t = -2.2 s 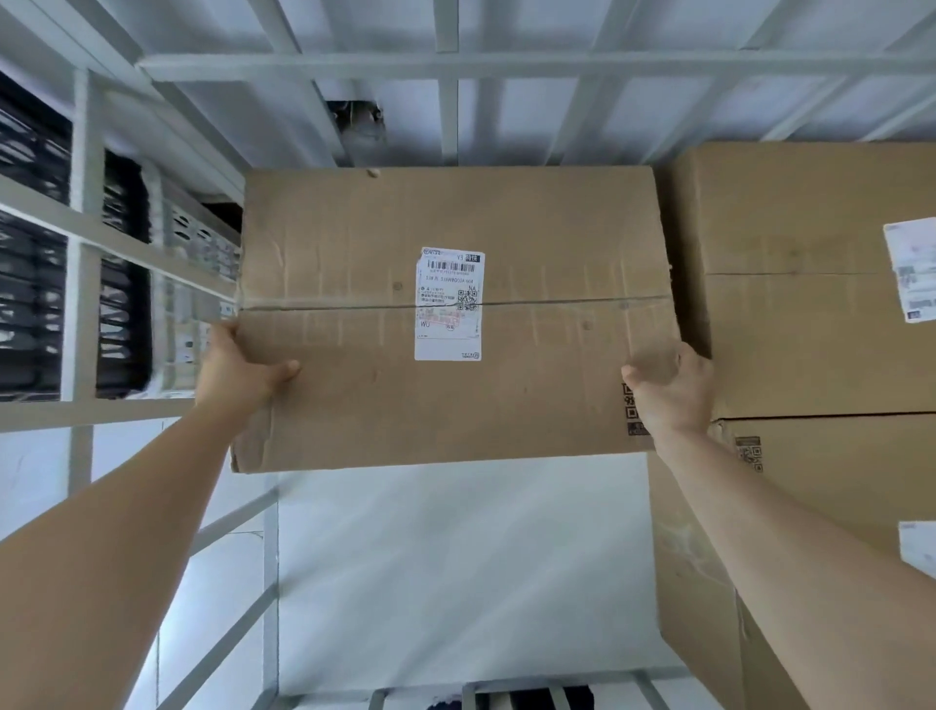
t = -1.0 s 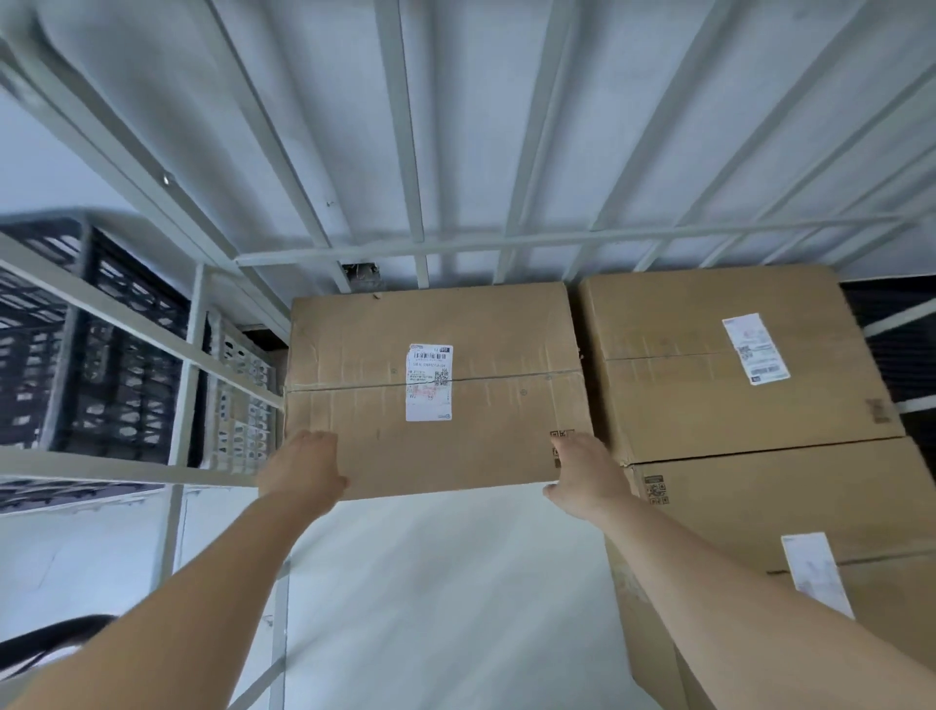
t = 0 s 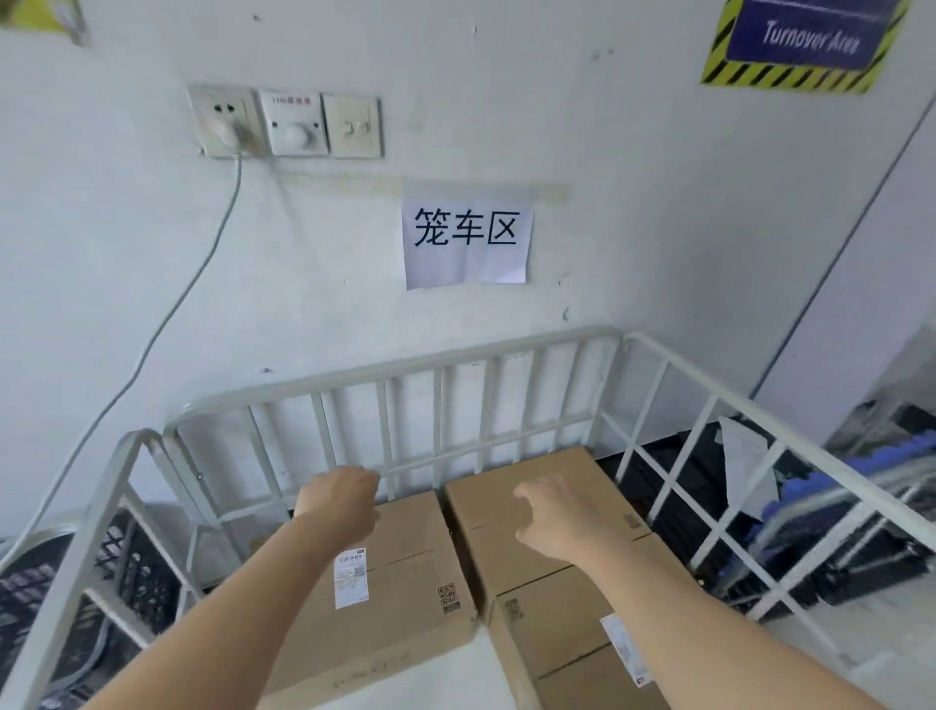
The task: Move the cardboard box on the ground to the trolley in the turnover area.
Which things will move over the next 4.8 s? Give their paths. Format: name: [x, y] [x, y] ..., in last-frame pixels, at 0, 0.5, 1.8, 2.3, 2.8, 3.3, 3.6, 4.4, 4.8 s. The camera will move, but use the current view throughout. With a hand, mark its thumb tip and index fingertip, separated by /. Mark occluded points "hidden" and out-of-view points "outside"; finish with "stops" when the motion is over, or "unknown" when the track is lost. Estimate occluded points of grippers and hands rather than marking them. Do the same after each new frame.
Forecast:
left hand: [372, 499]/[366, 489] [462, 436]/[453, 414] unknown
right hand: [526, 522]/[524, 496] [652, 503]/[658, 453] unknown

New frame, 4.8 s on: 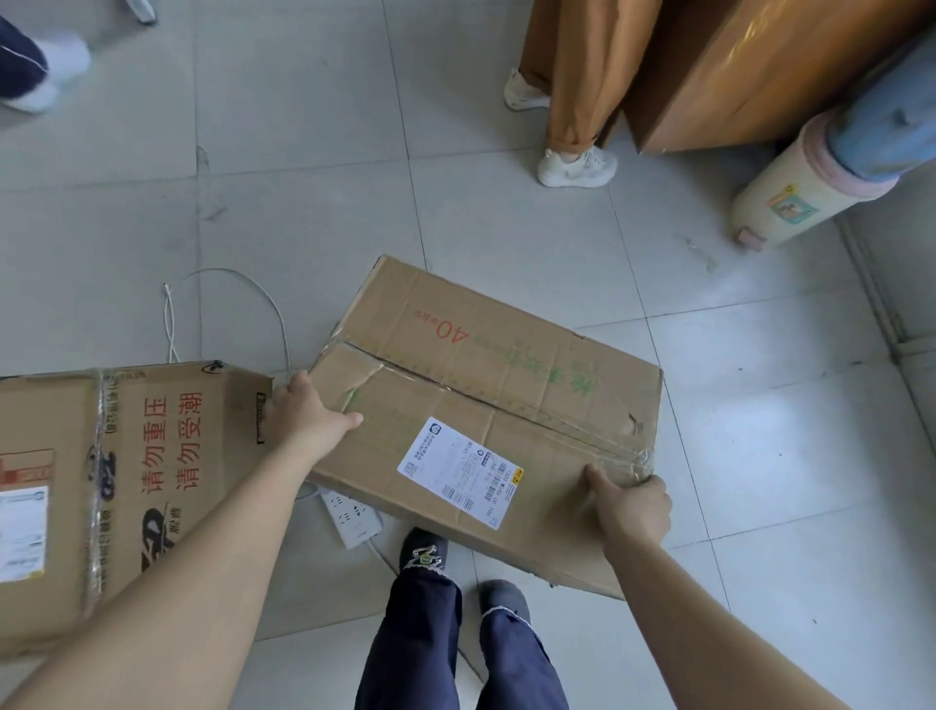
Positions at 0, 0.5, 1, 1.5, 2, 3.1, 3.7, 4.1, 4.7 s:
cardboard box with red 40 and green print: [483, 417] [343, 367] outside hidden hidden hidden hidden hidden outside
left hand: [360, 415]/[298, 375] [112, 519]/outside unknown
right hand: [592, 464]/[641, 481] [532, 367]/[614, 332] outside unknown

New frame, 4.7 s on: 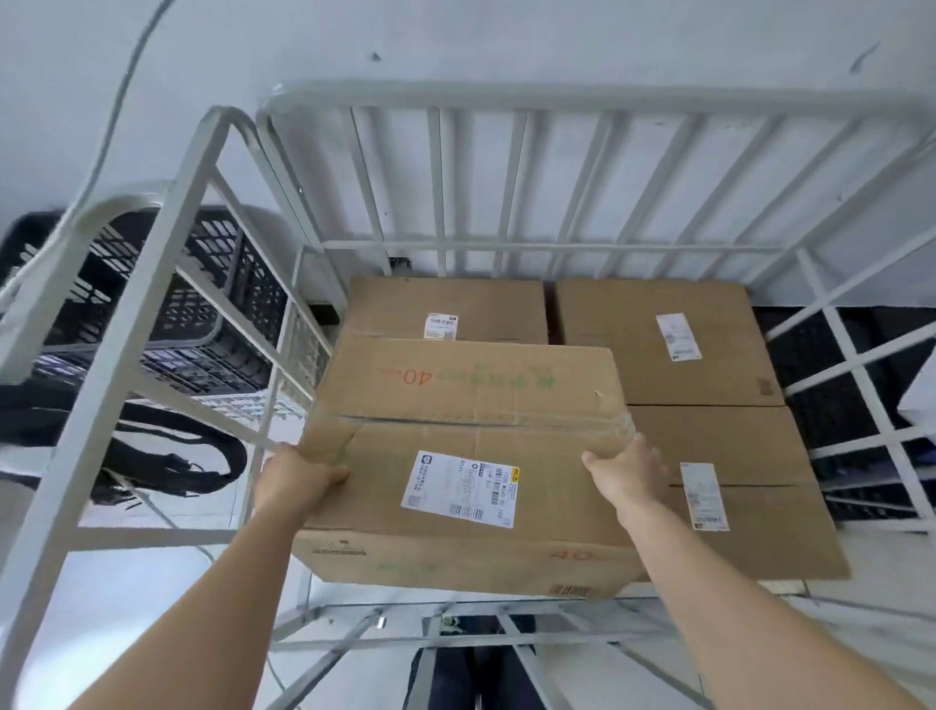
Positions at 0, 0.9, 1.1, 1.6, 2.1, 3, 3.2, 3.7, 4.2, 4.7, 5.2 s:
cardboard box with red 40 and green print: [468, 447] [451, 484] [451, 486] [454, 488] [454, 488] [454, 488] hidden hidden hidden hidden hidden
left hand: [348, 470]/[300, 459] [366, 526]/[333, 514] [371, 535]/[335, 518] [378, 522]/[356, 500] [444, 434]/[436, 415] outside unknown
right hand: [586, 450]/[633, 442] [532, 505]/[562, 483] [529, 513]/[556, 471] [529, 515]/[547, 476] [609, 472]/[622, 433] outside unknown

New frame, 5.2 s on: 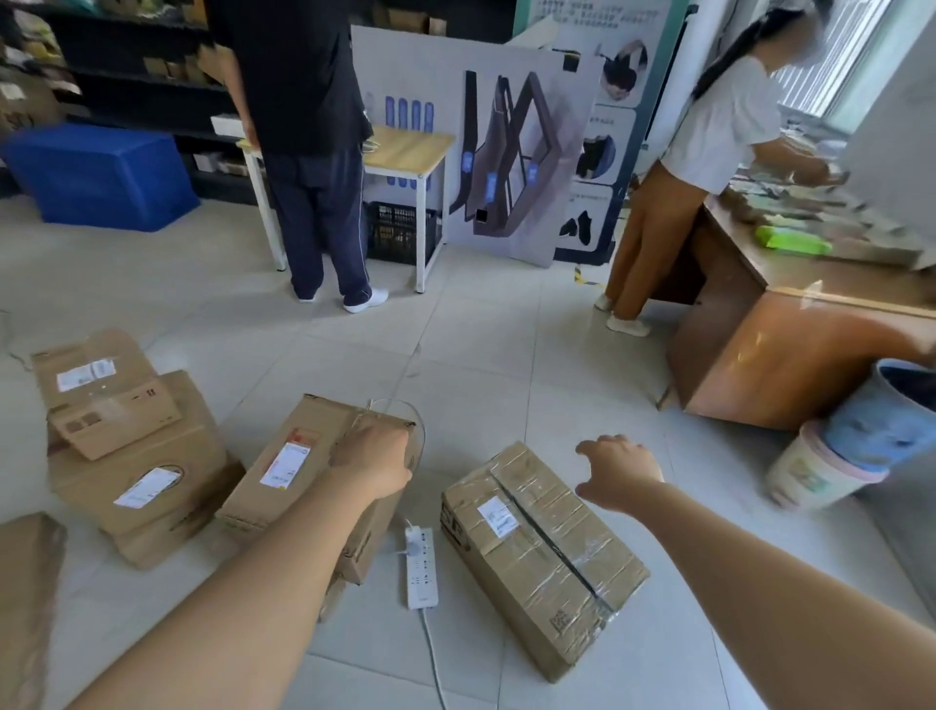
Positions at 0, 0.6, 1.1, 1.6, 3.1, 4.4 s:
heavily taped SF cardboard box with dark seam: [544, 553] [544, 553] [544, 553] [538, 549] [502, 362] outside
left hand: [403, 465]/[398, 447] [479, 436]/[476, 427] [484, 474]/[480, 468] [478, 497]/[471, 470] [426, 350]/[385, 340] unknown
right hand: [583, 481]/[580, 454] [608, 487]/[612, 472] [603, 562]/[615, 560] [582, 598]/[595, 625] [597, 356]/[626, 370] outside

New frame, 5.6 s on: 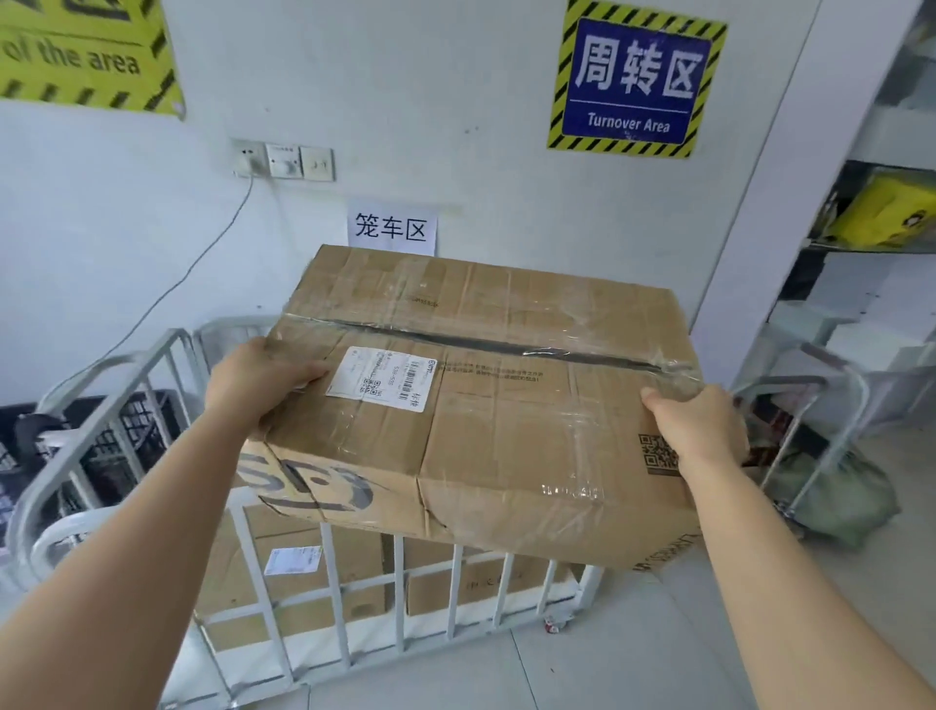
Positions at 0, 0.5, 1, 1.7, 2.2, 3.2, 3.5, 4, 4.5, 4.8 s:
heavily taped SF cardboard box with dark seam: [480, 388] [347, 341] [310, 345] [293, 362] [294, 380] [296, 421] [297, 424] stops
left hand: [334, 361]/[287, 354] [213, 323]/[171, 320] [204, 333]/[159, 330] [206, 362]/[173, 359] [219, 384]/[191, 384] [230, 426]/[207, 423] [231, 432]/[206, 429] [229, 432]/[199, 428] [246, 415]/[231, 402] [265, 391]/[261, 379]
right hand: [647, 384]/[686, 400] [468, 321]/[505, 334] [403, 319]/[432, 324] [358, 341]/[386, 343] [353, 362]/[376, 360] [352, 405]/[376, 400] [353, 410]/[376, 403] [353, 410]/[376, 403] [339, 404]/[355, 388] [343, 382]/[354, 372]

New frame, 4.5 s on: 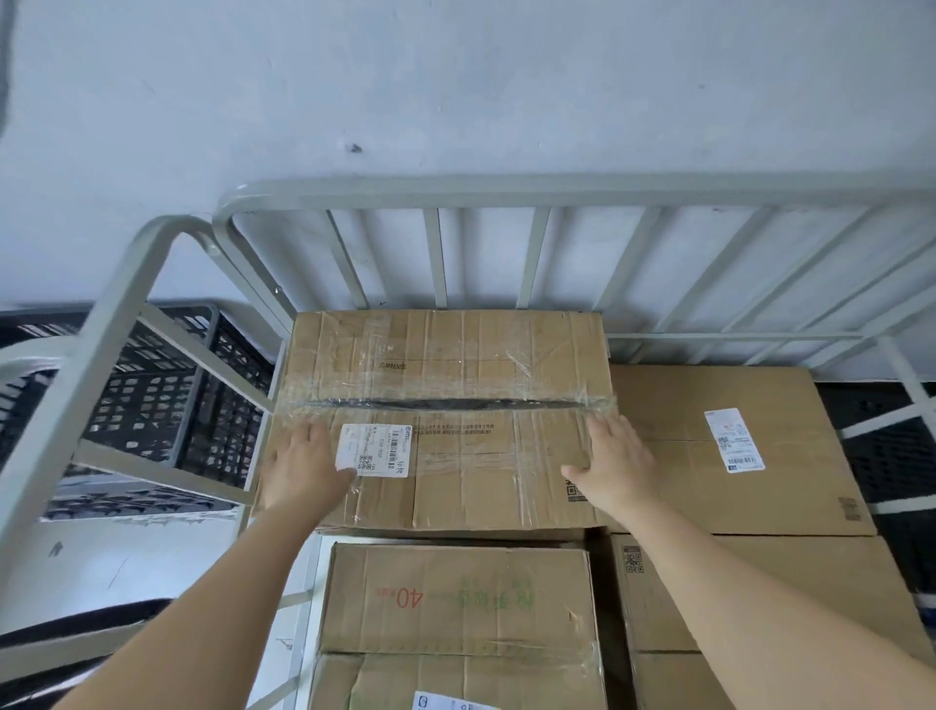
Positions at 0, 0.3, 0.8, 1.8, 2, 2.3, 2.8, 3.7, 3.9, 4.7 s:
left hand: [353, 464]/[320, 416] [393, 485]/[379, 429] [658, 702]/[669, 602] unknown
right hand: [558, 459]/[591, 406] [612, 500]/[633, 439] outside unknown

